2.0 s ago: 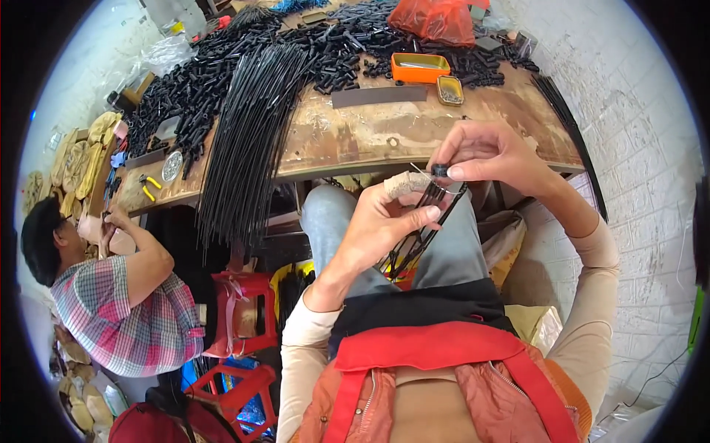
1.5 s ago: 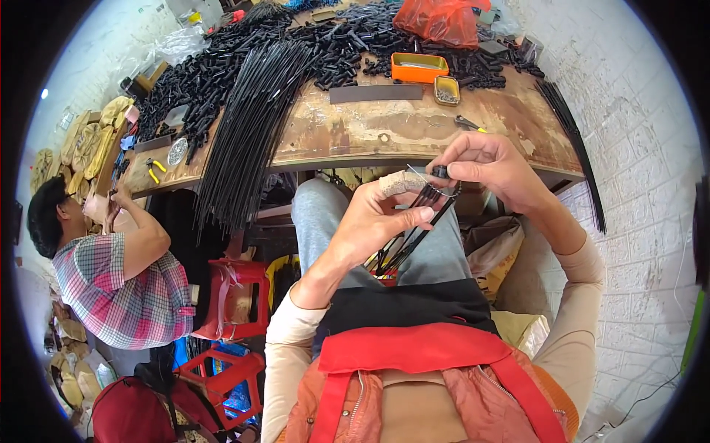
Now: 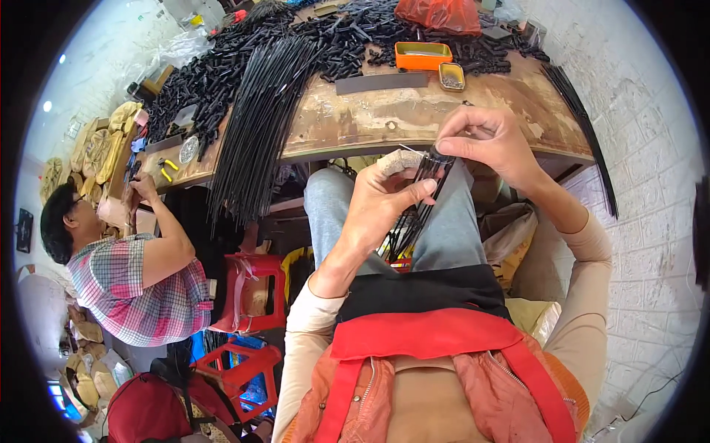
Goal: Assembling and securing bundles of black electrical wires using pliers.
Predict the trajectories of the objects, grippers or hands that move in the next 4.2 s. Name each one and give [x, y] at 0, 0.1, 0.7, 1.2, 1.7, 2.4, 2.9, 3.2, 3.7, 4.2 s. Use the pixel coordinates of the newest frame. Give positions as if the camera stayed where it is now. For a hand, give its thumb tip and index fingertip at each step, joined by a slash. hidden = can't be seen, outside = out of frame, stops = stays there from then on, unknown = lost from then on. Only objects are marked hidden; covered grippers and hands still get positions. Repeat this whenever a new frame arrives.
black umbrella rib bundle tied with wire: [419, 202] [417, 201] [420, 208] [415, 206] [369, 200] [368, 192] [365, 185] [364, 192] [371, 198] [378, 162]
black plastic umbrella hub: [442, 153] [439, 153] [440, 165] [422, 154] [348, 145] [349, 141] [344, 128] [338, 136] [349, 133] [371, 130]
left hand: [434, 184]/[434, 162] [432, 183]/[432, 161] [426, 181]/[428, 172] [423, 177]/[412, 170] [366, 168]/[342, 134] [361, 157]/[341, 130] [353, 144]/[348, 121] [350, 144]/[341, 125] [362, 139]/[358, 115] [382, 139]/[364, 110]
right hand: [445, 149]/[445, 147] [443, 153]/[445, 148] [450, 175]/[450, 156] [429, 176]/[428, 155] [381, 197]/[376, 194] [373, 195]/[369, 192] [367, 186]/[368, 186] [361, 183]/[361, 182] [379, 193]/[378, 193] [461, 185]/[459, 195]

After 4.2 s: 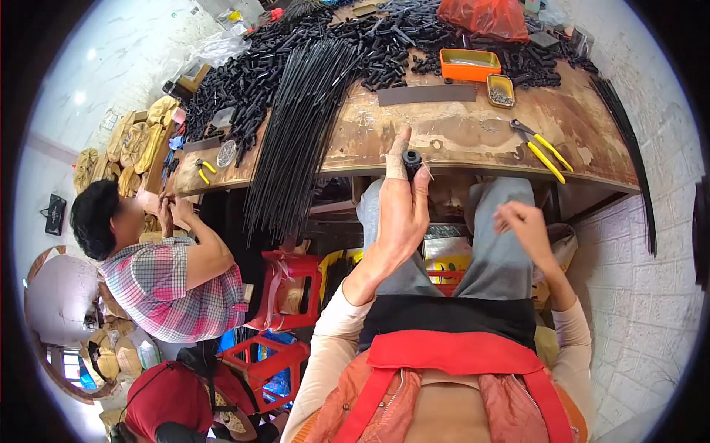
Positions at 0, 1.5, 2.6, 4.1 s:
black umbrella rib bundle tied with wire: [417, 194] [404, 275] [441, 254] [415, 258]
black plastic umbrella hub: [412, 158] [395, 236] [441, 239] [414, 234]
yellow-handled pliers: [538, 146] [454, 262] [500, 275] [457, 263]
left hand: [423, 169]/[404, 135] [412, 242]/[415, 205] [458, 256]/[467, 228] [424, 247]/[435, 220]
right hand: [501, 212]/[498, 222] [471, 252]/[459, 232] [505, 300]/[486, 271] [463, 274]/[466, 268]

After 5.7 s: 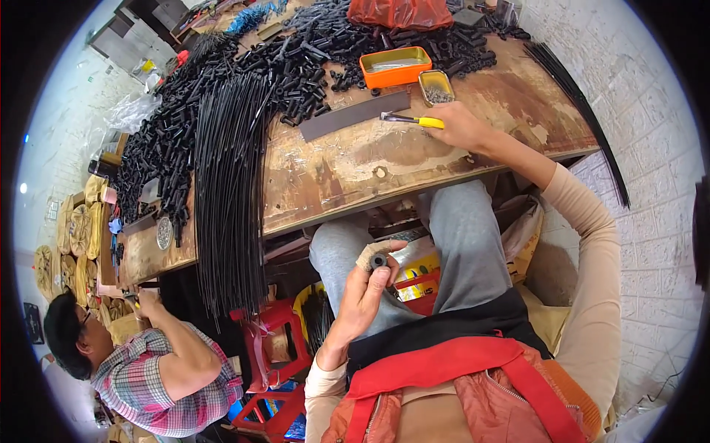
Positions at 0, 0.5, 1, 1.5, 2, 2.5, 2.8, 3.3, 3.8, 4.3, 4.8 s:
black umbrella rib bundle tied with wire: [388, 284] [388, 312] [421, 301] [424, 307] [413, 321] [394, 331] [395, 330] [383, 321] [395, 321] [391, 326] [384, 328]
black plastic umbrella hub: [378, 261] [380, 286] [415, 285] [410, 278] [413, 279] [391, 288] [390, 287] [363, 272] [391, 273] [390, 288] [376, 278]
yellow-handled pliers: [417, 120] [406, 108] [442, 103] [448, 100] [485, 236] [467, 264] [463, 263] [434, 257] [453, 288] [451, 303] [443, 261]
left hand: [387, 266]/[400, 247] [390, 293]/[402, 266] [422, 295]/[432, 262] [414, 287]/[415, 241] [399, 284]/[422, 249] [377, 301]/[403, 260] [380, 299]/[403, 256] [351, 279]/[378, 233] [381, 280]/[408, 271] [386, 297]/[406, 283] [350, 283]/[389, 268]
right hand: [428, 130]/[428, 124] [428, 121]/[430, 117] [446, 124]/[446, 118] [443, 130]/[442, 119] [438, 286]/[437, 269] [417, 297]/[416, 288] [417, 294]/[415, 283] [438, 279]/[437, 265] [463, 297]/[438, 273] [459, 321]/[467, 325] [457, 280]/[448, 262]

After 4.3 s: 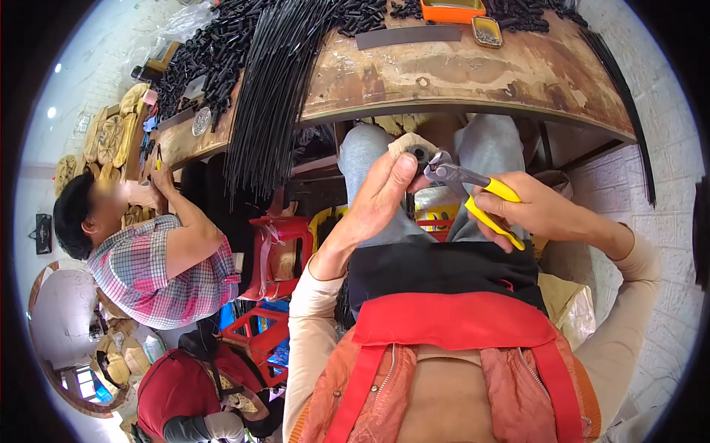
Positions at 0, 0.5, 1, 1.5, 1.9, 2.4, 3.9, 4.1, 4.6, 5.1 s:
black umbrella rib bundle tied with wire: [412, 197] [405, 190] [343, 246] [323, 265] hidden hidden hidden hidden hidden hidden
black plastic umbrella hub: [418, 155] [408, 131] hidden hidden hidden hidden hidden hidden hidden hidden
yellow-handled pliers: [475, 195] [472, 156] [544, 61] [539, 66] [545, 80] stops
bunch of black hinged umbrella ribs: [625, 102] [625, 102] [625, 102] [625, 102] [625, 102] [625, 99] [466, 11] [498, 6] [537, 33] [427, 41]
left hand: [414, 156]/[435, 161] [383, 123]/[421, 133] [267, 185]/[279, 178] [322, 245]/[313, 234] [355, 195]/[371, 177] [454, 208]/[479, 199] [439, 43]/[464, 63] [457, 19]/[481, 37] [519, 53]/[525, 66] [435, 61]/[453, 75]
right hand: [480, 210]/[487, 226] [483, 176]/[477, 163] [557, 73]/[554, 62] [553, 73]/[550, 64] [582, 107]/[581, 101] [618, 104]/[624, 103] [525, 87]/[501, 84] [586, 78]/[586, 79] [618, 92]/[619, 95] [475, 35]/[478, 36]

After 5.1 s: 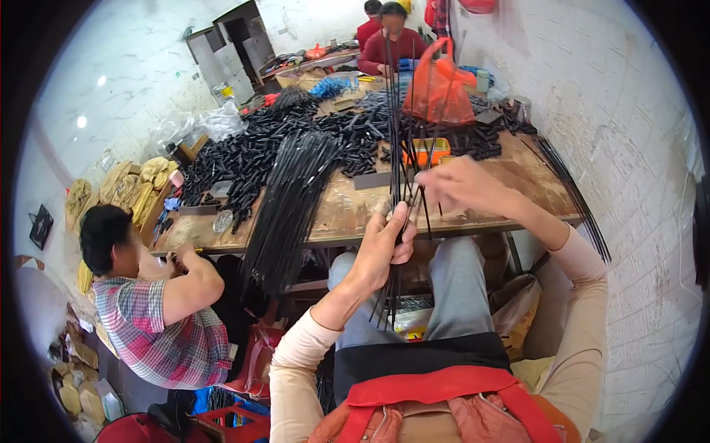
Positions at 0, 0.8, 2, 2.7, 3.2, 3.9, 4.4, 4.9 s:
bunch of black hinged umbrella ribs: [397, 194] [382, 199] [380, 198] [387, 190] [389, 199] [391, 203] [390, 199] [384, 174]
left hand: [403, 204]/[415, 212] [381, 206]/[402, 209] [367, 168]/[386, 171] [385, 207]/[389, 197] [387, 213]/[391, 203] [388, 215]/[393, 206] [388, 216]/[393, 207] [388, 206]/[390, 193]
right hand: [429, 183]/[433, 181] [372, 129]/[353, 131] [386, 225]/[381, 224] [395, 236]/[387, 223] [396, 181]/[407, 193] [391, 192]/[405, 197] [396, 183]/[403, 187] [414, 173]/[412, 169]

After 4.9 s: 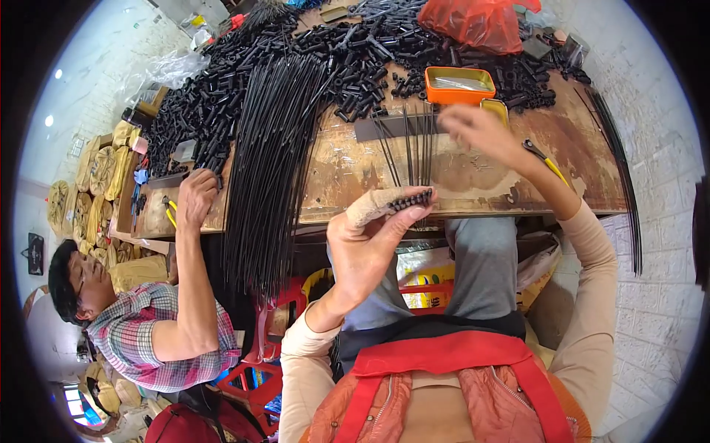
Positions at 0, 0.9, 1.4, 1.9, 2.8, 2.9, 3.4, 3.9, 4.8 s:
bunch of black hinged umbrella ribs: [414, 183] [417, 175] [416, 194] [408, 205] [408, 205] [409, 205] [411, 207] [410, 210] [412, 180]
thin silver binding wire: hidden [451, 83] [436, 127] [422, 165] [422, 169] [424, 170] [428, 167] [421, 172] [409, 242]
left hand: [412, 214]/[417, 192] [410, 224]/[410, 182] [421, 192]/[416, 152] [407, 180]/[411, 160] [405, 181]/[411, 162] [408, 182]/[413, 162] [410, 183]/[416, 162] [414, 189]/[418, 164] [422, 225]/[433, 178]
right hand: [442, 123]/[436, 113] [460, 84]/[457, 81] [462, 135]/[450, 122] [466, 186]/[425, 164] [452, 175]/[446, 162] [452, 175]/[446, 161] [460, 181]/[450, 152] [477, 178]/[459, 166] [454, 89]/[452, 84]

